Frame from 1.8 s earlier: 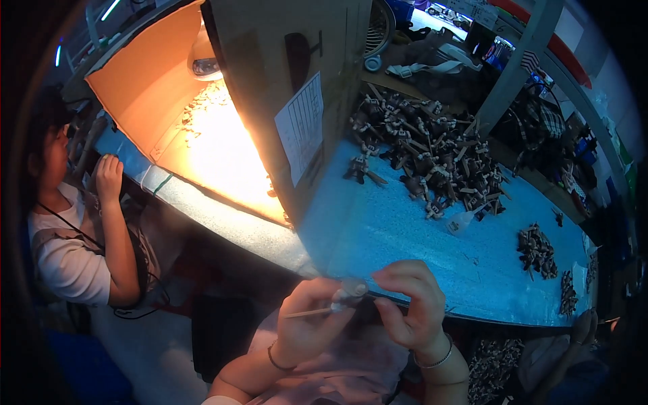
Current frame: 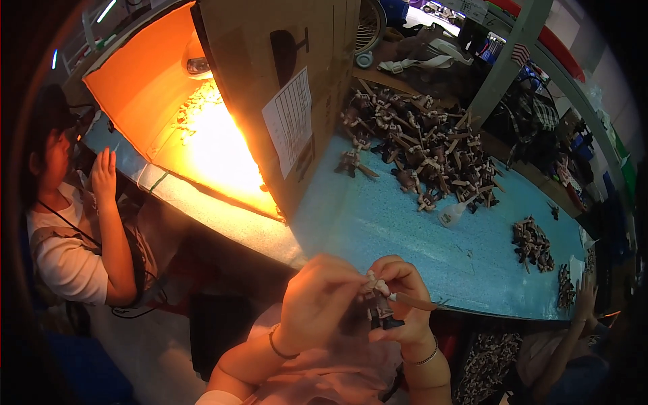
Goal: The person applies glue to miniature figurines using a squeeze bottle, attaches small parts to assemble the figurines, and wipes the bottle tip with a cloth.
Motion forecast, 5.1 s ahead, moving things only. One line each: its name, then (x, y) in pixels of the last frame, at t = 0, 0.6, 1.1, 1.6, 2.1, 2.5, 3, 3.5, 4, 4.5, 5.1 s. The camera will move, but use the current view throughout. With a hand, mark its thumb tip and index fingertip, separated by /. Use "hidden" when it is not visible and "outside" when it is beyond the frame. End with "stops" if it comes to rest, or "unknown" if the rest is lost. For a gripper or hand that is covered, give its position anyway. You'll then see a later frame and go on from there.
miniature figurine with sword: (379, 300) (391, 287) (386, 285) (380, 306) (383, 309) (383, 313) (380, 321) (427, 286) (519, 248) stops
miniature figurine with sword: (350, 162) (350, 162) (350, 162) (350, 162) (350, 162) (350, 162) (350, 162) (350, 162) (352, 179) (345, 241) (363, 272)
translucent glue squeeze bottle: (453, 214) (453, 214) (453, 214) (453, 214) (453, 214) (453, 214) (453, 214) (453, 214) (457, 213) (453, 260) (475, 316)
left hand: (350, 284)/(360, 279) (377, 328)/(367, 264) (370, 322)/(358, 258) (362, 318)/(377, 288) (374, 326)/(379, 297) (378, 327)/(381, 303) (370, 332)/(379, 304) (388, 292)/(399, 251) (348, 184)/(344, 174) (344, 243)/(351, 226) (346, 280)/(338, 273)
right hand: (361, 342)/(382, 274) (367, 323)/(389, 259) (381, 313)/(386, 259) (363, 331)/(391, 295) (368, 331)/(395, 293) (371, 334)/(395, 300) (371, 342)/(390, 300) (421, 295)/(436, 268) (443, 228)/(462, 208) (435, 272)/(448, 256) (448, 358)/(477, 315)

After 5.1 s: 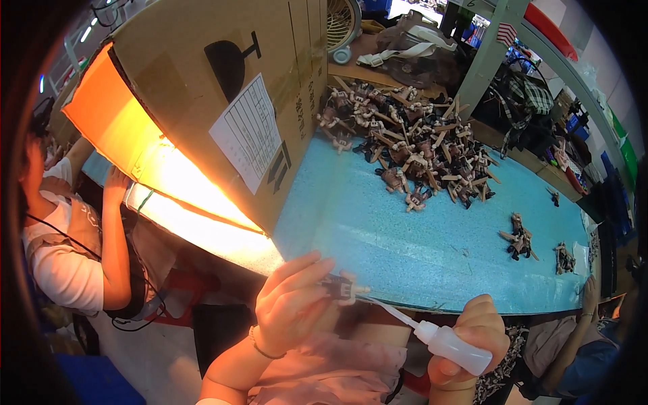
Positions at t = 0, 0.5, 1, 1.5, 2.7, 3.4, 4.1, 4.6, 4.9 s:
miniature figurine with sword: (339, 289) (338, 293) (336, 294) (333, 296) (319, 297) (314, 304) (316, 305) (304, 298) (277, 301)
translucent glue squeeze bottle: (453, 347) (445, 348) (441, 357) (442, 366) (427, 366) (435, 363) (427, 362) (450, 312) (382, 202)
right hand: (431, 380)/(467, 330) (413, 383)/(454, 335) (404, 390)/(447, 339) (412, 395)/(452, 344) (403, 397)/(446, 345) (414, 393)/(453, 340) (394, 394)/(440, 342) (441, 346)/(461, 302) (381, 207)/(383, 197)

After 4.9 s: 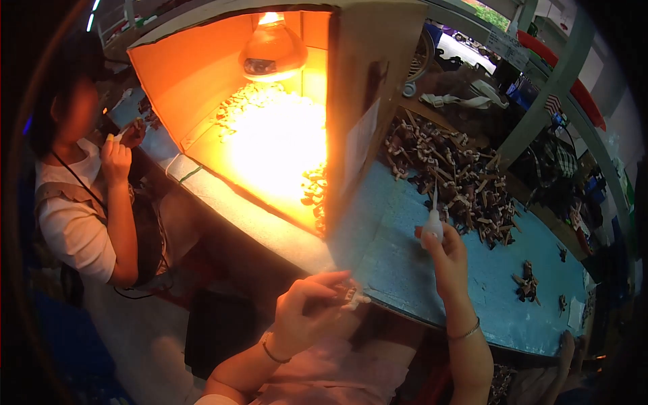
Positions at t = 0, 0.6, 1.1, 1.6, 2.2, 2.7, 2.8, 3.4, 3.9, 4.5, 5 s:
miniature figurine with sword: (346, 297) (249, 280) (237, 279) (310, 280) (350, 308) (356, 306) (357, 308) (356, 294) (362, 284) (390, 298) (390, 301)
translucent glue squeeze bottle: (432, 230) (409, 211) stops
small beige figurine collar piece: hidden hidden hidden (346, 265) (371, 294) (366, 301) (367, 303) (361, 287) (364, 273) (389, 279) (388, 286)
left hand: (344, 309)/(329, 292) (256, 287)/(235, 273) (244, 287)/(221, 276) (307, 291)/(302, 272) (343, 327)/(350, 302) (345, 327)/(353, 305) (344, 328)/(353, 306) (354, 308)/(342, 292) (358, 296)/(350, 284) (374, 312)/(365, 265) (382, 317)/(380, 278)
right hand: (431, 233)/(432, 226) (321, 252)/(322, 248) (305, 172)/(310, 174) (343, 262)/(343, 248) (378, 298)/(383, 288) (375, 299)/(377, 297) (371, 309)/(375, 298) (368, 312)/(373, 298) (377, 301)/(382, 281) (373, 333)/(398, 275) (380, 342)/(397, 273)

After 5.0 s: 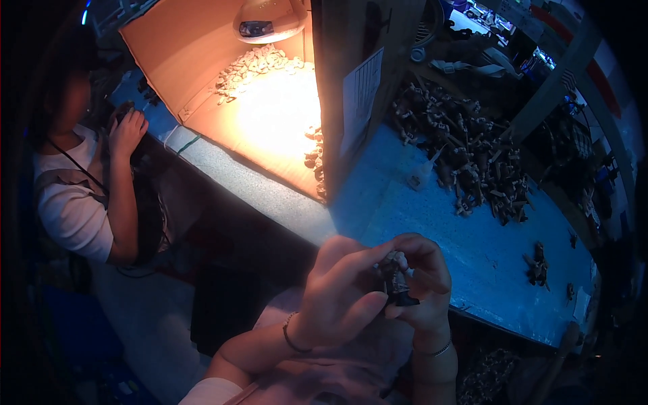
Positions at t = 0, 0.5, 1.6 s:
miniature figurine with sword: (395, 277) (404, 275) (381, 268)
left hand: (385, 295)/(383, 249) (400, 308)/(381, 250) (381, 290)/(360, 272)
right hand: (382, 325)/(403, 245) (405, 315)/(403, 245) (385, 284)/(390, 248)

